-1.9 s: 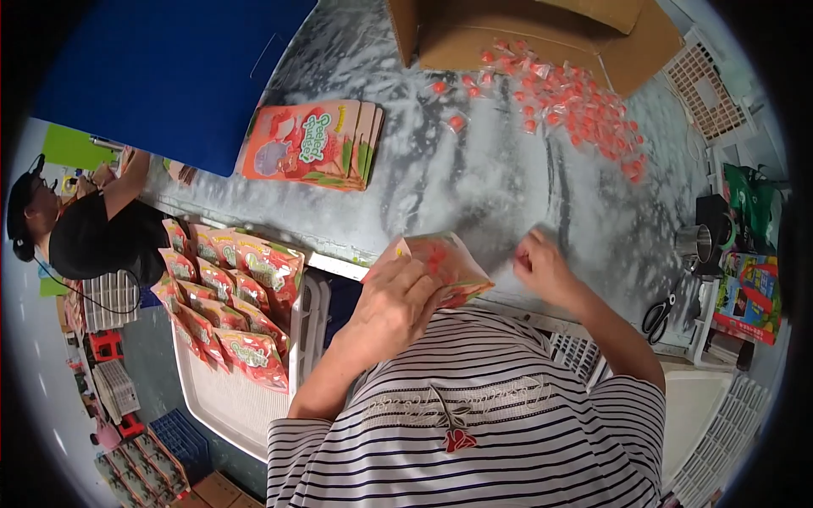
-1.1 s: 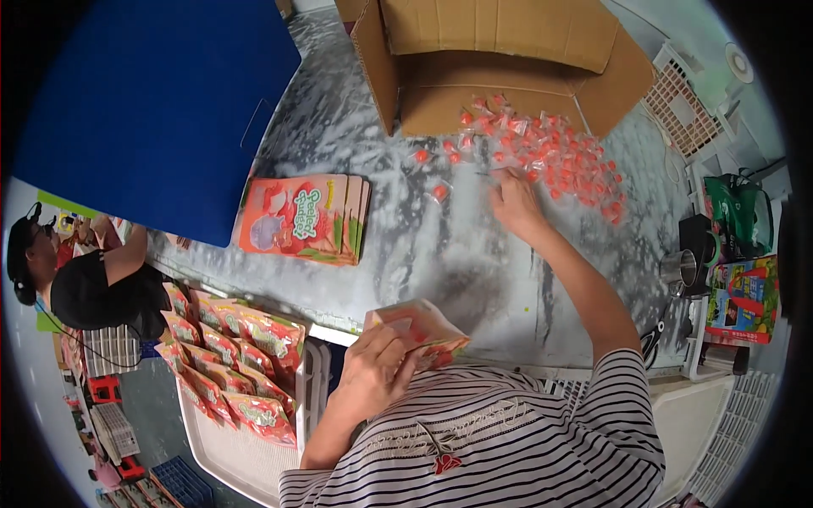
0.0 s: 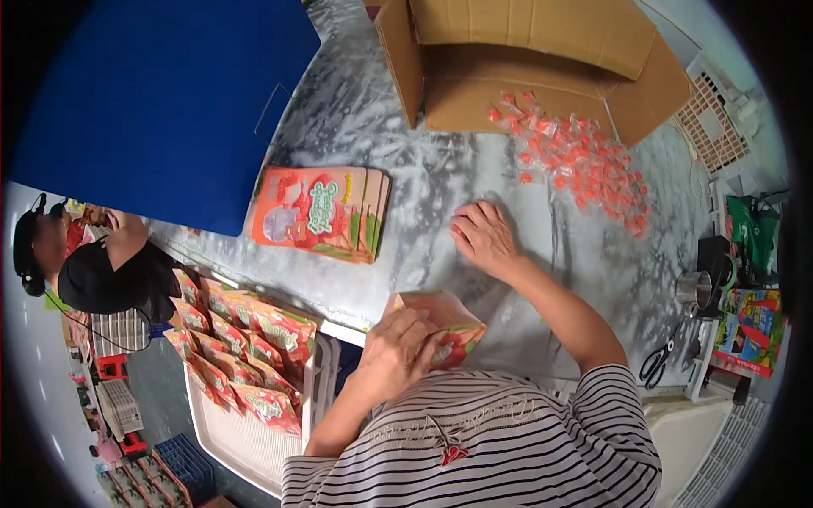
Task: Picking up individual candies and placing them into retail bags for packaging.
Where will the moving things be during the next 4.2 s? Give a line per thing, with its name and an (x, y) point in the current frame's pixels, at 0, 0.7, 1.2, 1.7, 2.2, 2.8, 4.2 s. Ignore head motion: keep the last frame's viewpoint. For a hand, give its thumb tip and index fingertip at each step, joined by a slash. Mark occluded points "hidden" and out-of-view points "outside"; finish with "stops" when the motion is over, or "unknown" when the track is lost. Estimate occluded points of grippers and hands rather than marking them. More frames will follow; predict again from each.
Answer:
red Peeled Fudge retail pouch: (441, 328) (431, 343) (436, 337) (434, 342) (423, 354) (420, 347) (406, 363)
handful of wrapped red candies: (467, 229) (483, 274) (503, 328) (476, 314) (444, 343) hidden hidden
left hand: (435, 337)/(431, 332) (423, 350)/(418, 345) (434, 341)/(427, 339) (437, 349)/(432, 345) (434, 360)/(434, 351) (449, 376)/(441, 371) (368, 339)/(399, 329)
right hand: (455, 232)/(456, 221) (469, 302)/(467, 277) (490, 342)/(491, 319) (468, 310)/(466, 295) (444, 333)/(432, 310) (472, 365)/(458, 353) (445, 317)/(465, 281)

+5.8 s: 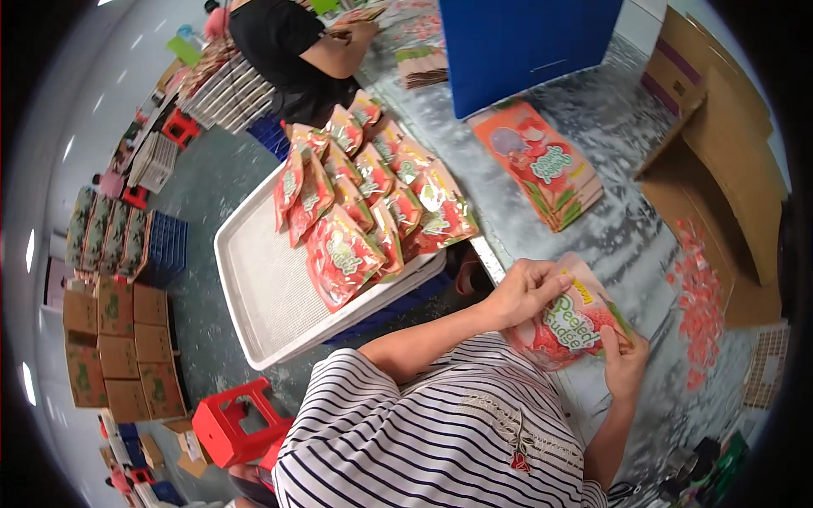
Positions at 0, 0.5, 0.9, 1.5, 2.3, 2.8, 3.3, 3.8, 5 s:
red Peeled Fudge retail pouch: (568, 317) (503, 251) (340, 237) (315, 205) (310, 250) (309, 247) (352, 249) (584, 297) (593, 308)
single wrapped red candy: hidden (548, 313) (548, 313) (548, 313) (554, 306) (579, 304) (559, 315) hidden hidden
left hand: (569, 279)/(562, 292) (462, 244)/(439, 220) (303, 223)/(290, 215) (331, 220)/(318, 204) (407, 251)/(403, 227) (328, 253)/(315, 245) (359, 243)/(363, 245) (575, 320)/(569, 329) (569, 282)/(574, 248)
right hand: (607, 328)/(602, 322) (557, 263)/(546, 256) (392, 267)/(387, 244) (553, 192)/(570, 205) (552, 310)/(558, 299) (583, 281)/(581, 287) (555, 288)/(550, 296) (592, 310)/(584, 323) (597, 343)/(601, 330)

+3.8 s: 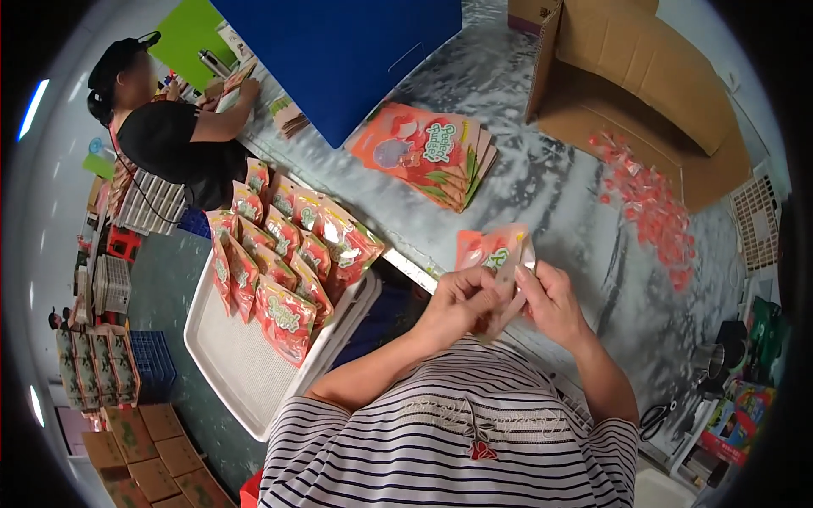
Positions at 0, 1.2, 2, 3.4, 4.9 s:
red Peeled Fudge retail pouch: (493, 269) (496, 279) (501, 291) (501, 306) (256, 285)
left hand: (500, 292)/(500, 302) (469, 262)/(458, 228) (484, 271)/(493, 288) (482, 277)/(487, 284) (278, 314)/(250, 302)
right hand: (515, 274)/(516, 288) (533, 304)/(529, 291) (540, 288)/(547, 258) (547, 286)/(539, 284) (454, 168)/(475, 169)

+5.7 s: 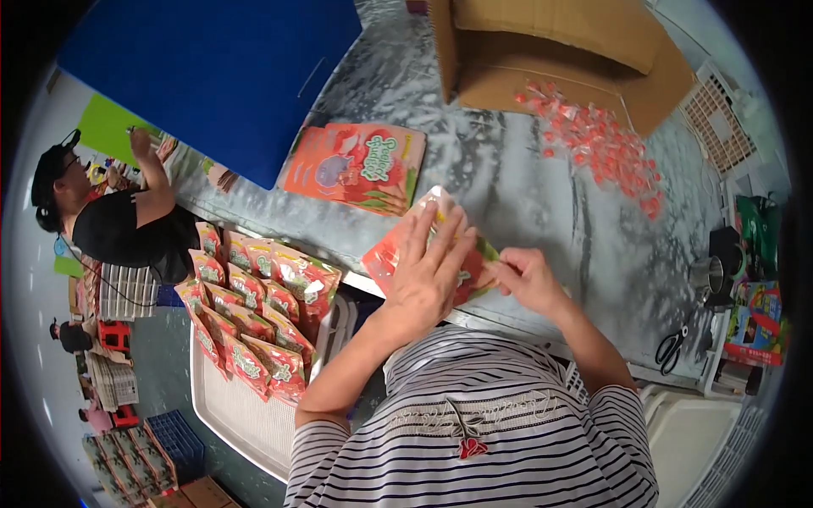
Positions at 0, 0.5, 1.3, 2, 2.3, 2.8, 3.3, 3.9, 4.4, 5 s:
red Peeled Fudge retail pouch: (434, 254) (456, 281) (492, 286) (509, 246) (469, 241) (455, 240) (463, 297) stops
handful of wrapped red candies: hidden hidden (546, 95) (546, 95) (543, 103) (533, 182) (529, 199) (488, 212) (505, 219) (505, 219)
left hand: (447, 270)/(469, 230) (460, 294)/(477, 266) (486, 317)/(497, 299) (489, 257)/(492, 249) (441, 250)/(439, 245) (434, 244)/(429, 242) (477, 289)/(472, 279) (463, 292)/(453, 285) (462, 297)/(456, 285) (457, 298)/(450, 284)
right hand: (489, 266)/(495, 277) (491, 291)/(509, 294) (507, 295)/(506, 294) (524, 155)/(532, 135) (508, 109)/(519, 90) (532, 216)/(537, 177) (557, 215)/(561, 191) (472, 224)/(469, 198) (528, 153)/(528, 135) (571, 220)/(574, 196)

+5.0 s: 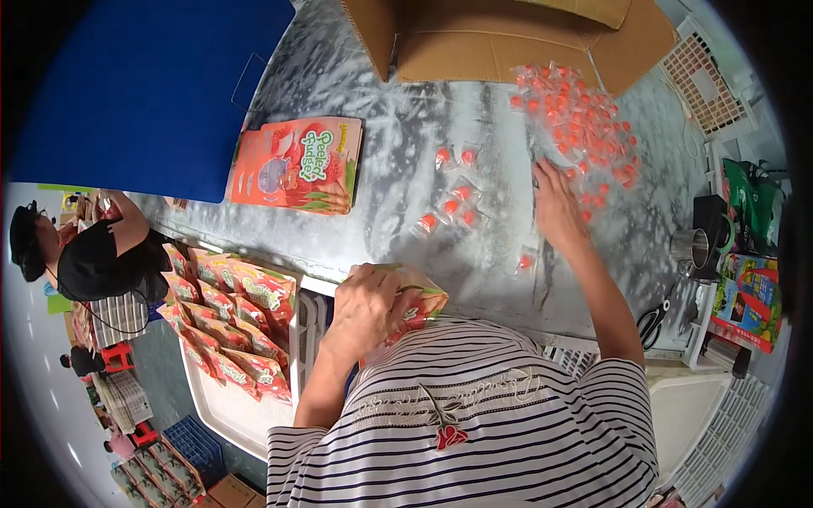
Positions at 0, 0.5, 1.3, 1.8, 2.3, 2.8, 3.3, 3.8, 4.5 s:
red Peeled Fudge retail pouch: (406, 306) (402, 311) (428, 282) (430, 279) (429, 240) (426, 253) (429, 261) (410, 265) (404, 266)
handful of wrapped red candies: (452, 201) (446, 202) (454, 204) (433, 221) hidden hidden hidden hidden hidden
handful of wrapped red candies: hidden hidden hidden hidden hidden (568, 207) (568, 207) (544, 209) (509, 236)
left hand: (409, 295)/(400, 282) (400, 301)/(394, 287) (421, 273)/(416, 256) (428, 269)/(439, 248) (418, 244)/(416, 226) (421, 265)/(426, 245) (426, 306)/(434, 290) (385, 261)/(381, 268) (389, 267)/(384, 273)
right hand: (535, 192)/(537, 165) (427, 204)/(424, 155) (453, 164)/(426, 166) (441, 222)/(432, 199) (426, 309)/(417, 301) (456, 254)/(456, 235) (450, 317)/(453, 296) (526, 216)/(523, 194) (492, 242)/(503, 187)

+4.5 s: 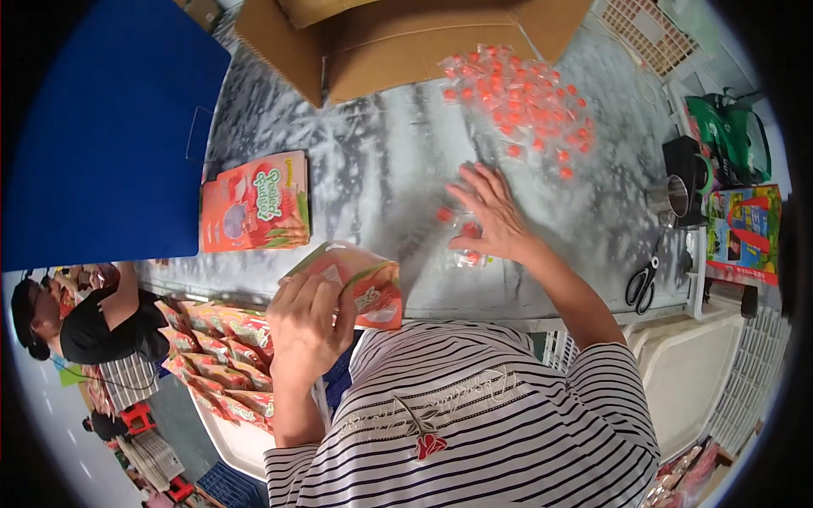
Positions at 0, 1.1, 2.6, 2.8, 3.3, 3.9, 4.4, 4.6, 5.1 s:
red Peeled Fudge retail pouch: (356, 286) (367, 275) (381, 278) (383, 279) (374, 270) (379, 268) (383, 267) (386, 265) (394, 266)
handful of wrapped red candies: (467, 231) (366, 233) hidden hidden hidden hidden hidden hidden hidden
handful of wrapped red candies: hidden (548, 160) (548, 160) (548, 160) (548, 160) (517, 168) (487, 183) (496, 188) (377, 213)
left hand: (342, 290)/(337, 296) (386, 278)/(381, 266) (392, 297)/(391, 291) (378, 298)/(375, 291) (362, 291)/(360, 283) unknown
right hand: (454, 240)/(453, 184) (365, 222)/(357, 213) (431, 244)/(435, 232) (416, 253)/(414, 240) (488, 187)/(501, 157) (492, 185)/(505, 159) (477, 198)/(481, 172) (489, 187)/(490, 175) (401, 175)/(391, 171)

